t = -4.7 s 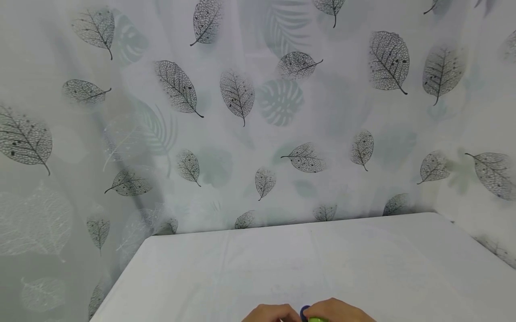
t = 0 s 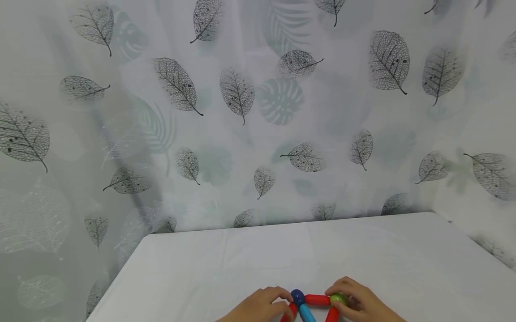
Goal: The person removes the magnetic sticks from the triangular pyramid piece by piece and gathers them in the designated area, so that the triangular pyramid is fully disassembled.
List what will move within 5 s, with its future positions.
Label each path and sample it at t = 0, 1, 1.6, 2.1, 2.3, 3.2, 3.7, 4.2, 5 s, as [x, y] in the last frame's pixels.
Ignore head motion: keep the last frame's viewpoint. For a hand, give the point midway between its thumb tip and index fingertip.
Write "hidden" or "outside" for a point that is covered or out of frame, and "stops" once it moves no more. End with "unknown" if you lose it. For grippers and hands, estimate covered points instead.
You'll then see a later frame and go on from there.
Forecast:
green magnetic ball: [339, 301] [334, 308] [332, 312] [332, 312] [335, 312] [333, 312] [335, 313] [337, 315] [338, 308]
red magnetic stick: [333, 315] [327, 318] [323, 321] stops
multicolored magnetic stick-and-ball structure: [301, 309] [303, 316] [290, 314] [290, 314] [288, 315] [285, 316] [279, 303] stops
left hand: outside [323, 312] [321, 309] [322, 309] [318, 306] [326, 313] [326, 321] [327, 321] outside
right hand: [331, 299] [328, 305] [328, 311] [329, 312] [331, 312] [330, 311] [331, 312] [332, 314] [333, 305]

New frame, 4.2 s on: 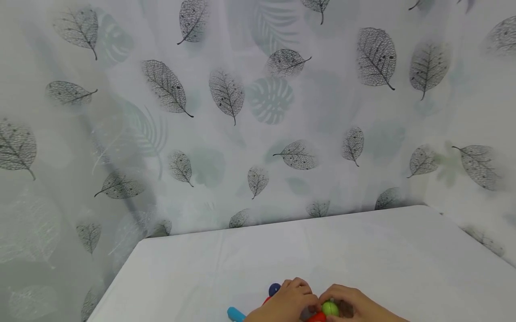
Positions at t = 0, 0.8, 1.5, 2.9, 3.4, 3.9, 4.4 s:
green magnetic ball: [331, 310] [332, 303] [332, 275] [317, 237] stops
left hand: [321, 317] outside [317, 306] [288, 294] stops
right hand: [326, 310] [327, 301] [328, 275] [317, 238] [318, 237] [324, 240] [330, 251]

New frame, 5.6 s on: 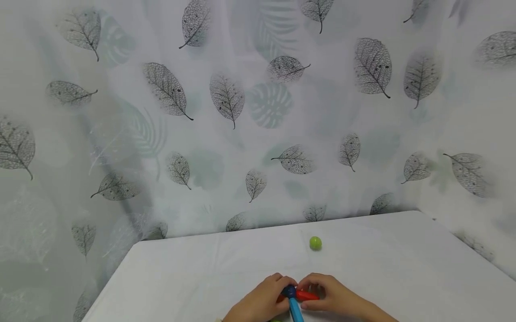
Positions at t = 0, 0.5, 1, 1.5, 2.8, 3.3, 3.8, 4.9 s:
red magnetic stick: [307, 295] [308, 292] [309, 292] [311, 288] [335, 261] [335, 247] stops
left hand: [297, 296] [296, 293] [296, 293] [294, 293] [295, 294] [294, 293] [294, 293] [308, 307]
right hand: [302, 296] [301, 292] [302, 293] [304, 287] [329, 262] [331, 250] [331, 246] [339, 246]

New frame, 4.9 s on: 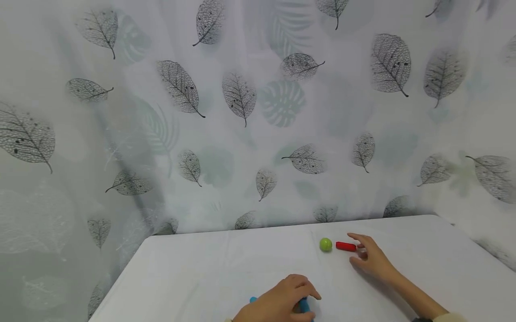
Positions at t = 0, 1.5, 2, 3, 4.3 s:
red magnetic stick: hidden [322, 299] [324, 298] [326, 291] [349, 259]
multicolored magnetic stick-and-ball structure: [298, 307] [292, 298] stops
right hand: [351, 248] [322, 295] [317, 301] [317, 293] [342, 260]

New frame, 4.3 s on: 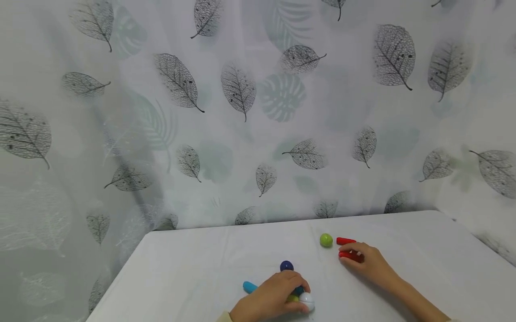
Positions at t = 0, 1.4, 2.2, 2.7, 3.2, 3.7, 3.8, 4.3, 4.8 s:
left hand: [311, 304] [309, 303] [300, 299] [303, 286] [306, 289] [300, 285] [300, 285] [298, 287] [301, 292]
right hand: [343, 256] [344, 254] [344, 248] [333, 253] [316, 275] [313, 289] [314, 288] [313, 287] [307, 295]

